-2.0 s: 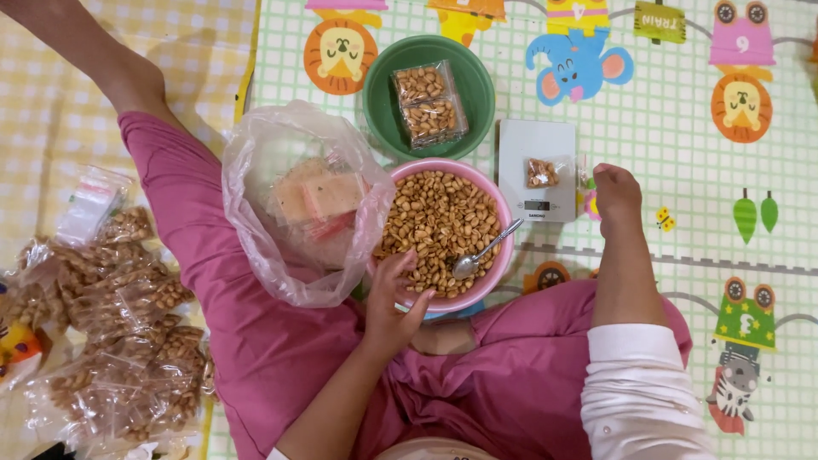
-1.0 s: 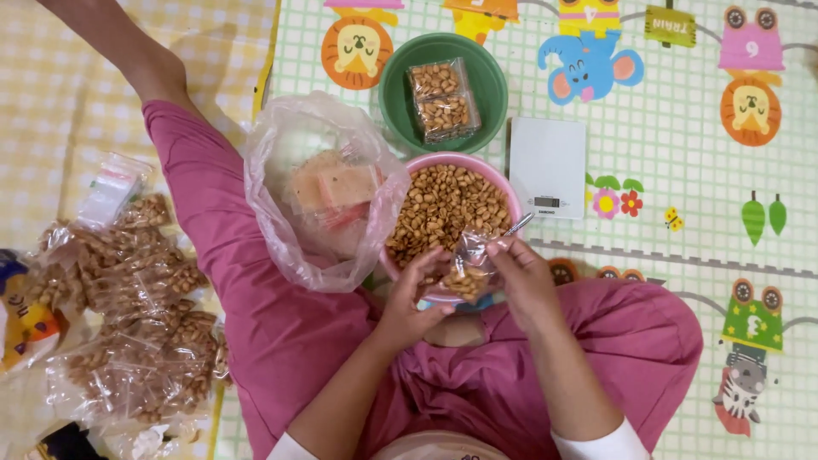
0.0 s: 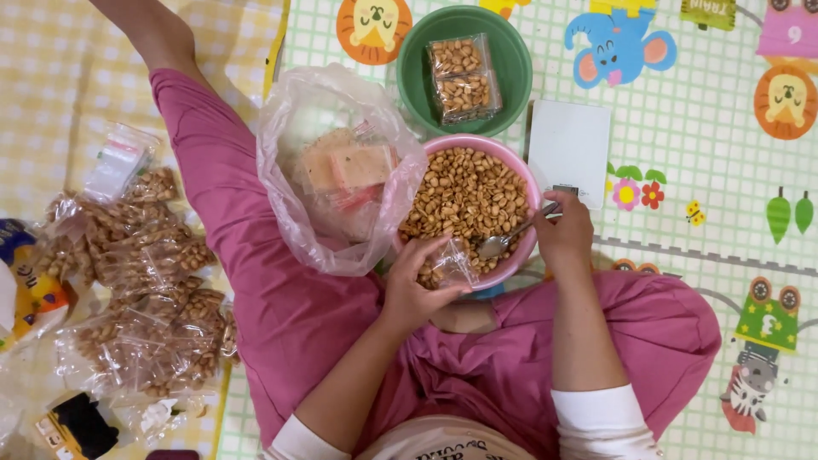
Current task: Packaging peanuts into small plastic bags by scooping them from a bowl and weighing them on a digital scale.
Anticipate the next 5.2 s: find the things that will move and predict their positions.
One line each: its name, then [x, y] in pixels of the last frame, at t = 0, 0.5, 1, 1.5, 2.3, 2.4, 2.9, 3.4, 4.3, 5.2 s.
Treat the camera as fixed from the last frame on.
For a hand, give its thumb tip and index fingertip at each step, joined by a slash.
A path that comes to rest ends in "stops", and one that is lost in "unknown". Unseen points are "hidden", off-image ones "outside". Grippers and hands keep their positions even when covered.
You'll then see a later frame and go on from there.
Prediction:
small clear bag of peanuts: [445, 267] [448, 262] [445, 259] [443, 261] [411, 246] [416, 251] [436, 265] [617, 166] [577, 162] [577, 162]
metal spoon: [516, 231] [529, 231] [484, 254] [488, 239] [514, 226] [515, 229] [526, 230] stops
left hand: [473, 291]/[449, 235] [468, 277]/[450, 239] [467, 276]/[444, 230] [460, 273]/[441, 235] [428, 262]/[409, 229] [432, 268]/[412, 233] [450, 281]/[434, 247] [466, 283]/[450, 247] [464, 278]/[448, 242] [464, 274]/[449, 239]
right hand: [532, 213]/[548, 197] [585, 203]/[559, 213] [496, 246]/[484, 242] [524, 219]/[505, 224] [543, 208]/[540, 207] [544, 211]/[551, 208] [463, 273]/[463, 242] [623, 170]/[630, 161] [635, 152]/[650, 154] [626, 157]/[640, 159]

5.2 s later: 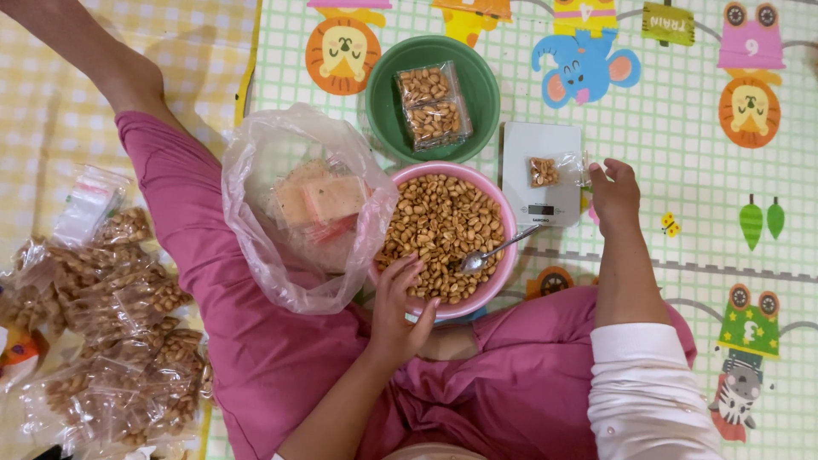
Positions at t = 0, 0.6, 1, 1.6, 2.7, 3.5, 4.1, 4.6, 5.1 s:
small clear bag of peanuts: [551, 171] [556, 171] [536, 182] [443, 302] [429, 303] [432, 305] [429, 306] [434, 309] [438, 316]
left hand: [438, 296]/[420, 262] [440, 296]/[422, 261] [434, 299]/[415, 261] [442, 310]/[439, 293] [436, 305]/[434, 295] [431, 303]/[431, 289] [434, 302]/[431, 287] [429, 308]/[433, 297] [434, 316]/[437, 302]
right hand: [595, 165]/[610, 166] [574, 177]/[590, 175] [558, 178]/[554, 178] [459, 301]/[454, 289] [443, 305]/[440, 288] [438, 301]/[441, 287] [441, 299]/[440, 286] [431, 307]/[430, 290] [449, 286]/[448, 277]

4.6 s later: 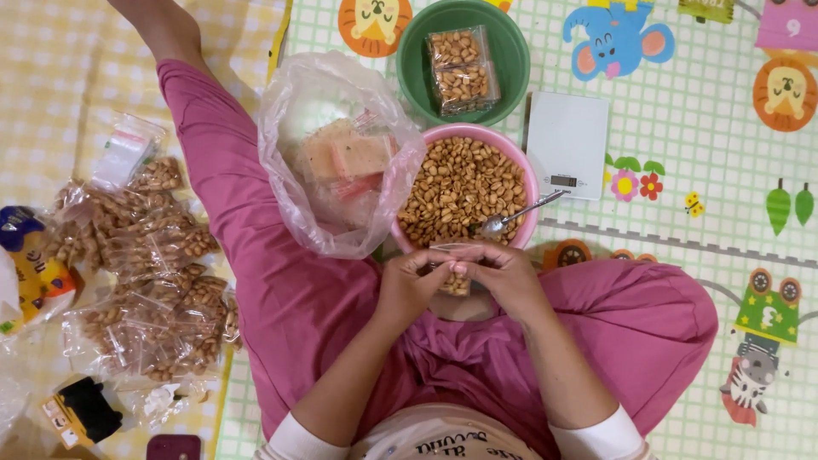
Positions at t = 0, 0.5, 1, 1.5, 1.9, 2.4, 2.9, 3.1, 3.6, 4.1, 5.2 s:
small clear bag of peanuts: [455, 272] [459, 279] [462, 288] [465, 292] [467, 294] [464, 291] [455, 267] [455, 263] [460, 260] [464, 255] [467, 241]
left hand: [451, 272]/[455, 261] [455, 279]/[459, 267] [460, 282]/[462, 277] [458, 287]/[464, 280] [469, 290]/[474, 282] [465, 287]/[468, 277] [455, 259]/[456, 249] [452, 258]/[456, 253] [462, 255]/[457, 251] [454, 257]/[452, 254] [455, 269]/[446, 251]
right hand: [452, 270]/[452, 255] [471, 252]/[471, 244] [460, 272]/[459, 258] [447, 279]/[451, 261] [457, 266]/[458, 254] [454, 266]/[454, 253] [460, 263]/[461, 255] [459, 262]/[461, 254] [471, 249]/[472, 245] [487, 241]/[487, 238] [457, 272]/[465, 246]

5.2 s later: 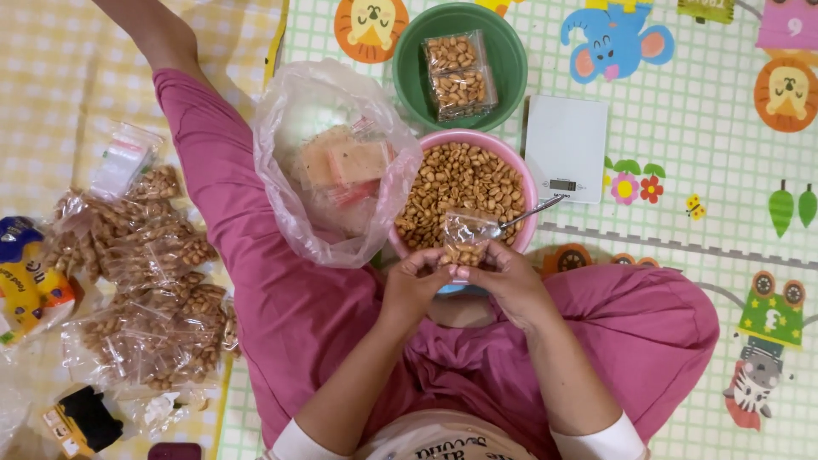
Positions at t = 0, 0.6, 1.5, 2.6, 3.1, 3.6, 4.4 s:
small clear bag of peanuts: [465, 243] [459, 251] [456, 253] [453, 261] [461, 246] [452, 257] [462, 266]
left hand: [454, 271]/[444, 253] [456, 268]/[445, 243] [449, 261]/[443, 242] [454, 260]/[447, 245] [449, 265]/[442, 250] [457, 270]/[443, 254] [463, 287]/[458, 260]
right hand: [456, 274]/[464, 248] [455, 273]/[461, 248] [456, 268]/[462, 271] [458, 267]/[461, 253] [477, 255]/[477, 242] [482, 246]/[477, 245] [478, 260]/[470, 247]

